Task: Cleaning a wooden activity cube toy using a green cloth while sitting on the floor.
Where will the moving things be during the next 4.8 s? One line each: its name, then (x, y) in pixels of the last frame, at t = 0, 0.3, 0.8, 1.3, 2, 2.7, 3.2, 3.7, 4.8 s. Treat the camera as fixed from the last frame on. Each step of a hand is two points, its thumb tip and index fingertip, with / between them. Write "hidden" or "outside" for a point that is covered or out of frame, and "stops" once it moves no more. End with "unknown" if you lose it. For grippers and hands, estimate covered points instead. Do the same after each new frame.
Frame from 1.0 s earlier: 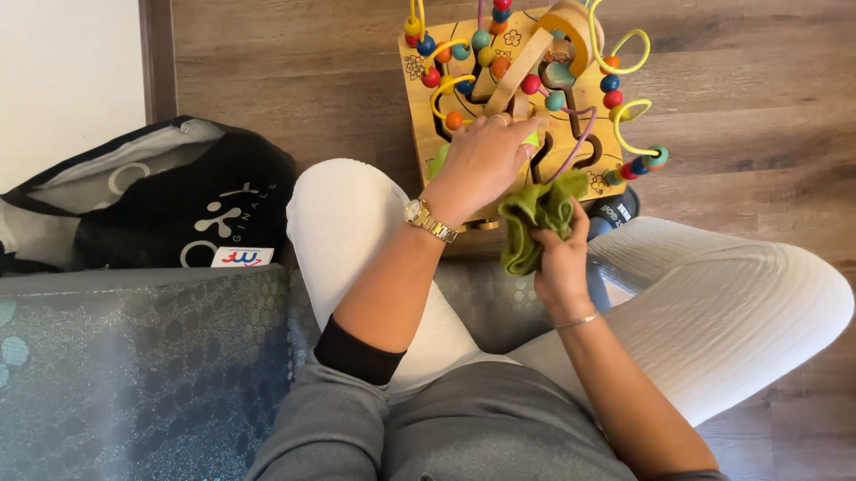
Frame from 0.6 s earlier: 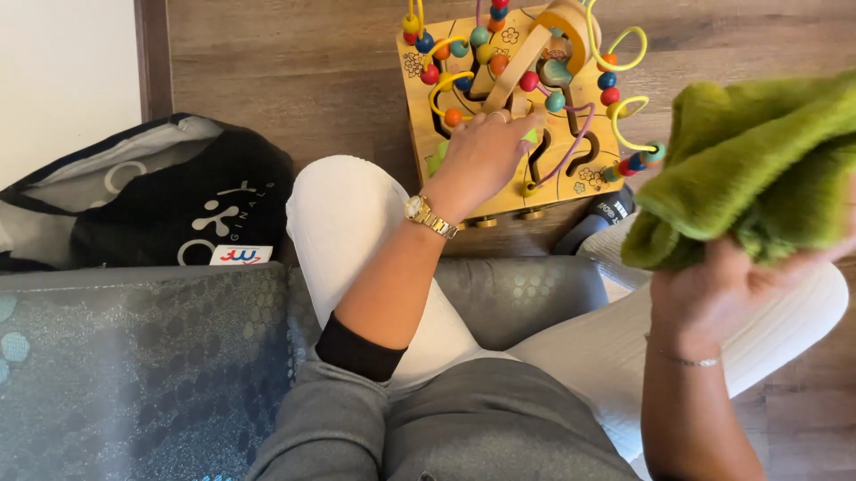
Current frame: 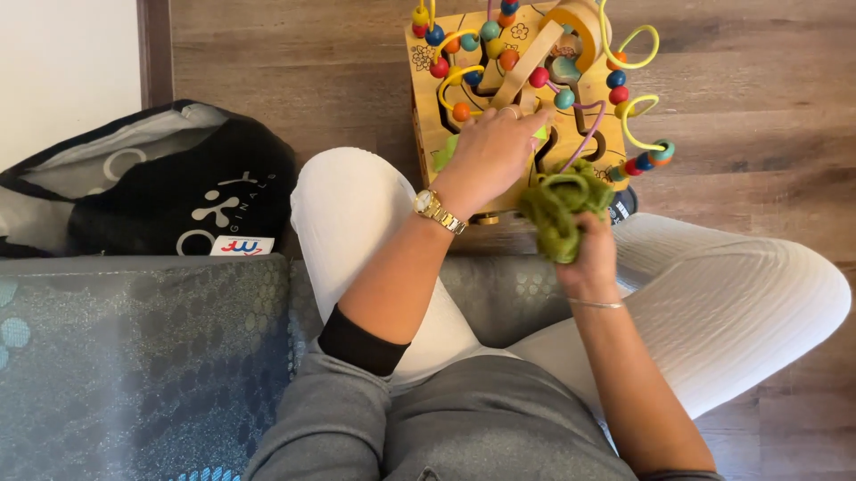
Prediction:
green cloth: (563, 210) (735, 159) (575, 123) (570, 101) (474, 248) (535, 222) (491, 219) (466, 244) (569, 110)
left hand: (532, 137)/(551, 112) (530, 139)/(552, 110) (529, 136)/(536, 127) (526, 136)/(533, 134) (527, 132)/(539, 130) (527, 134)/(536, 128) (527, 136)/(531, 136) (527, 135)/(534, 129) (531, 107)/(533, 98)
right hand: (568, 215)/(582, 187) (724, 210)/(742, 166) (569, 180)/(567, 128) (569, 126)/(581, 88) (486, 279)/(471, 252) (545, 265)/(532, 226) (496, 242)/(481, 216) (475, 265)/(459, 235) (568, 136)/(578, 93)

